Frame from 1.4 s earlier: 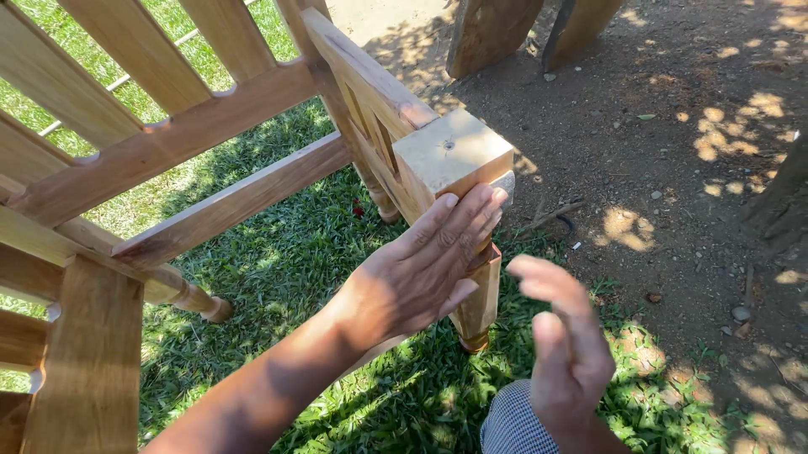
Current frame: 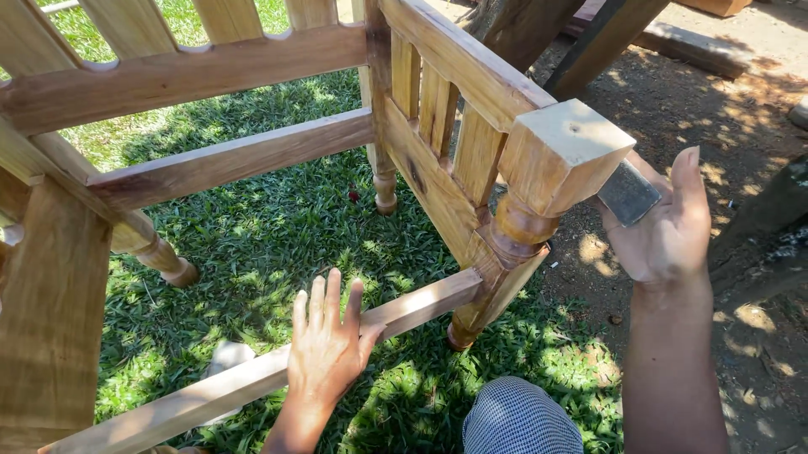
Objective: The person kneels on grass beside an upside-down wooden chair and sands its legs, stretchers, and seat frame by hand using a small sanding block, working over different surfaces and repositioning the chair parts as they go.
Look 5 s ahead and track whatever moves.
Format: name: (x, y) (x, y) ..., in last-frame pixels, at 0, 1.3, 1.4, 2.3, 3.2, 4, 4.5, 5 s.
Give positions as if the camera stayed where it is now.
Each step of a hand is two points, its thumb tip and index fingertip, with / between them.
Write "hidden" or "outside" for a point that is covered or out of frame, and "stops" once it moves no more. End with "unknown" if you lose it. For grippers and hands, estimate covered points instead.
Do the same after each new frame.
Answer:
small gray folded sandpaper: (625, 192) (631, 144) (626, 131) (627, 114) (642, 137) (655, 159) (645, 149) (640, 126)
right hand: (699, 151)/(596, 141) (690, 66)/(587, 108) (694, 64)/(581, 106) (737, 68)/(588, 95) (746, 91)/(597, 116) (776, 98)/(618, 129) (750, 97)/(611, 127) (749, 81)/(600, 114)

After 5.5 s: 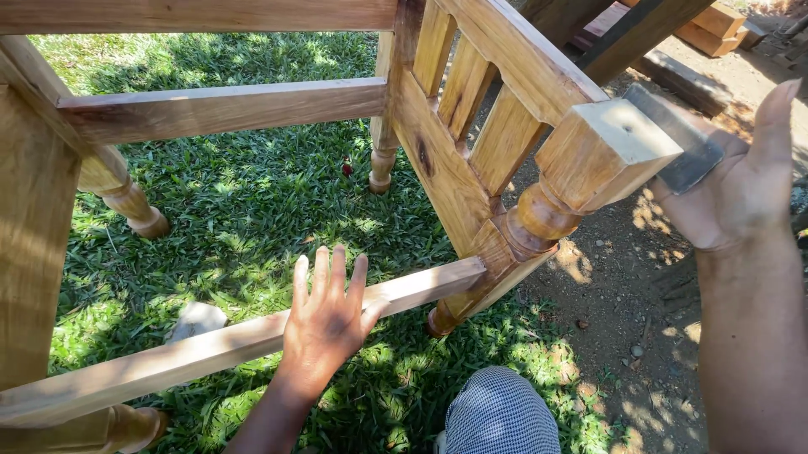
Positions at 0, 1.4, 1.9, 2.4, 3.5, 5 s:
small gray folded sandpaper: (677, 139) (675, 134) (670, 195) (676, 154) (568, 119) hidden
right hand: (793, 104)/(640, 114) (773, 96)/(635, 108) (747, 144)/(648, 138) (780, 113)/(640, 116) (592, 173)/(594, 106) (531, 229)/(536, 154)

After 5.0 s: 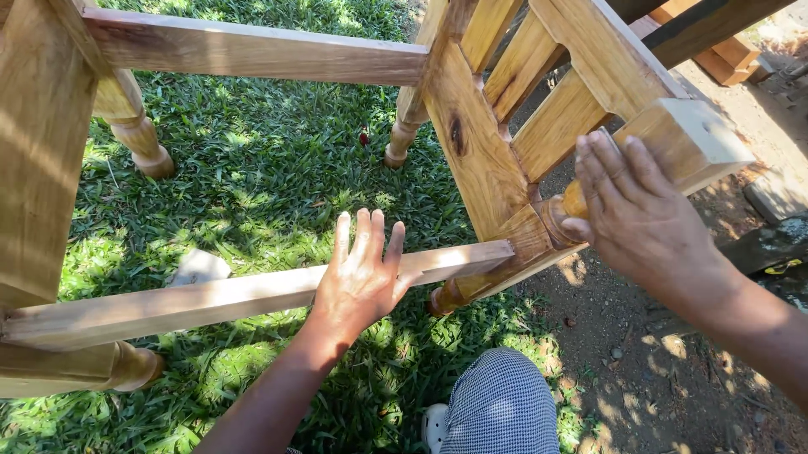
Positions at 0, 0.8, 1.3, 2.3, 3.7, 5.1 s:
small gray folded sandpaper: hidden (615, 136) (619, 131) (663, 89) (326, 210) (534, 69)
left hand: (416, 273)/(395, 224) (419, 271)/(398, 224) (419, 271)/(397, 223) (419, 269)/(396, 223) (317, 227)/(300, 219) (523, 101)/(528, 67)
right hand: (573, 219)/(592, 143) (607, 203)/(593, 145) (606, 205)/(597, 145) (654, 147)/(662, 108) (663, 171)/(681, 63) (671, 93)/(649, 91)

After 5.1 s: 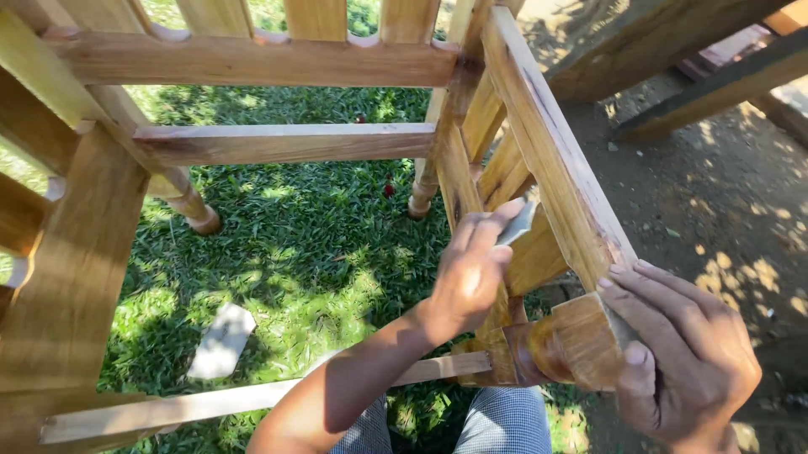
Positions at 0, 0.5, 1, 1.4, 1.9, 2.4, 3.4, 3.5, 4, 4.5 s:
small gray folded sandpaper: (518, 222) (569, 270) (547, 145) (530, 90) (500, 41) (496, 20) (557, 243) (545, 176) (491, 159) (501, 157)
left hand: (504, 253)/(512, 218) (563, 290)/(583, 256) (544, 165)/(544, 122) (546, 130)/(533, 81) (512, 69)/(493, 38) (508, 48)/(490, 23) (541, 315)/(560, 234) (540, 231)/(540, 169) (503, 183)/(487, 159) (517, 190)/(503, 151)
right hand: (632, 321)/(619, 294) (631, 331)/(609, 302) (628, 318)/(617, 297) (633, 330)/(615, 296) (622, 319)/(611, 294) (620, 320)/(605, 295) (632, 346)/(611, 306) (631, 349)/(610, 308) (632, 342)/(610, 303) (630, 342)/(614, 305)

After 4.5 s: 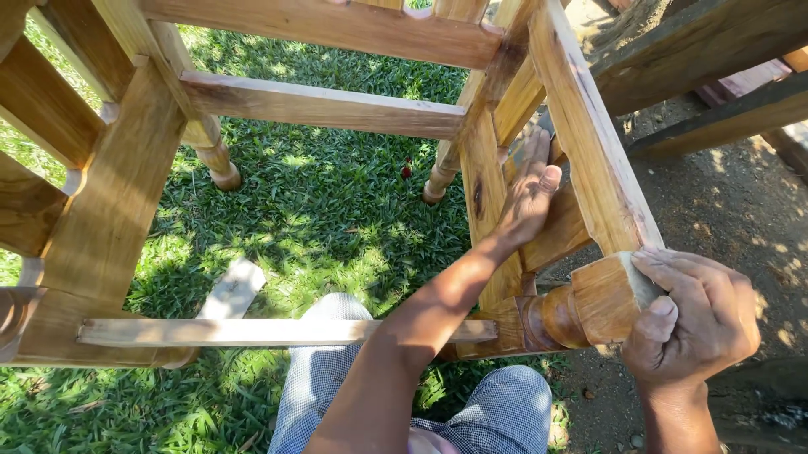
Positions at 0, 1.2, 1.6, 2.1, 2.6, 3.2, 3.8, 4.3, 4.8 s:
small gray folded sandpaper: (540, 136) (511, 150) (521, 145) (514, 144) (551, 134) (545, 148) (550, 151) (545, 129) (540, 109)
left hand: (554, 168)/(542, 133) (526, 164)/(516, 155) (542, 161)/(522, 139) (537, 152)/(514, 137) (568, 165)/(542, 136) (566, 185)/(545, 151) (569, 189)/(543, 150) (546, 160)/(520, 142) (556, 137)/(534, 113)
right hand: (663, 292)/(646, 268) (666, 292)/(646, 259) (668, 292)/(643, 263) (669, 293)/(646, 268) (670, 295)/(646, 267) (672, 297)/(651, 266) (680, 302)/(656, 271) (679, 298)/(656, 271) (668, 292)/(648, 268)

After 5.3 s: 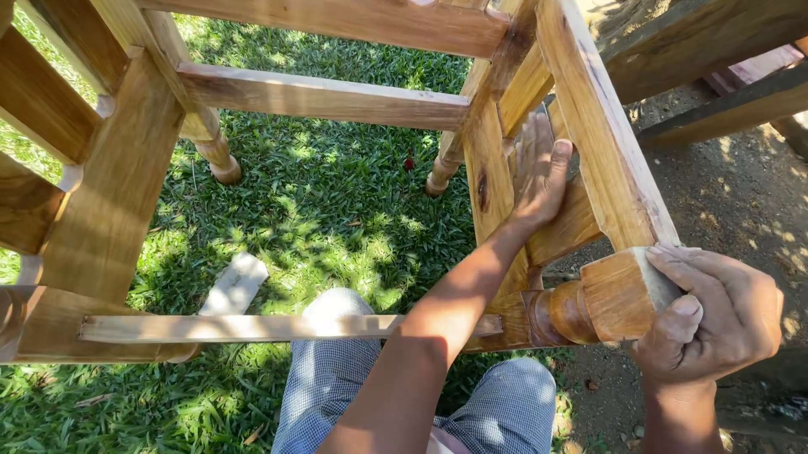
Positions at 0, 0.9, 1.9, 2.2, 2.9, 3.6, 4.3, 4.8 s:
small gray folded sandpaper: (540, 112) (522, 160) (521, 163) (516, 169) (515, 201) (540, 223) (573, 207) (549, 218)
left hand: (563, 140)/(536, 113) (535, 165)/(517, 152) (530, 178)/(518, 140) (528, 180)/(520, 135) (520, 196)/(507, 179) (554, 237)/(537, 195) (578, 241)/(563, 188) (545, 246)/(539, 199)
right hand: (687, 299)/(661, 265) (689, 293)/(666, 265) (689, 293)/(661, 261) (688, 295)/(660, 260) (681, 287)/(661, 258) (703, 298)/(671, 259) (699, 298)/(671, 264) (708, 296)/(678, 259)

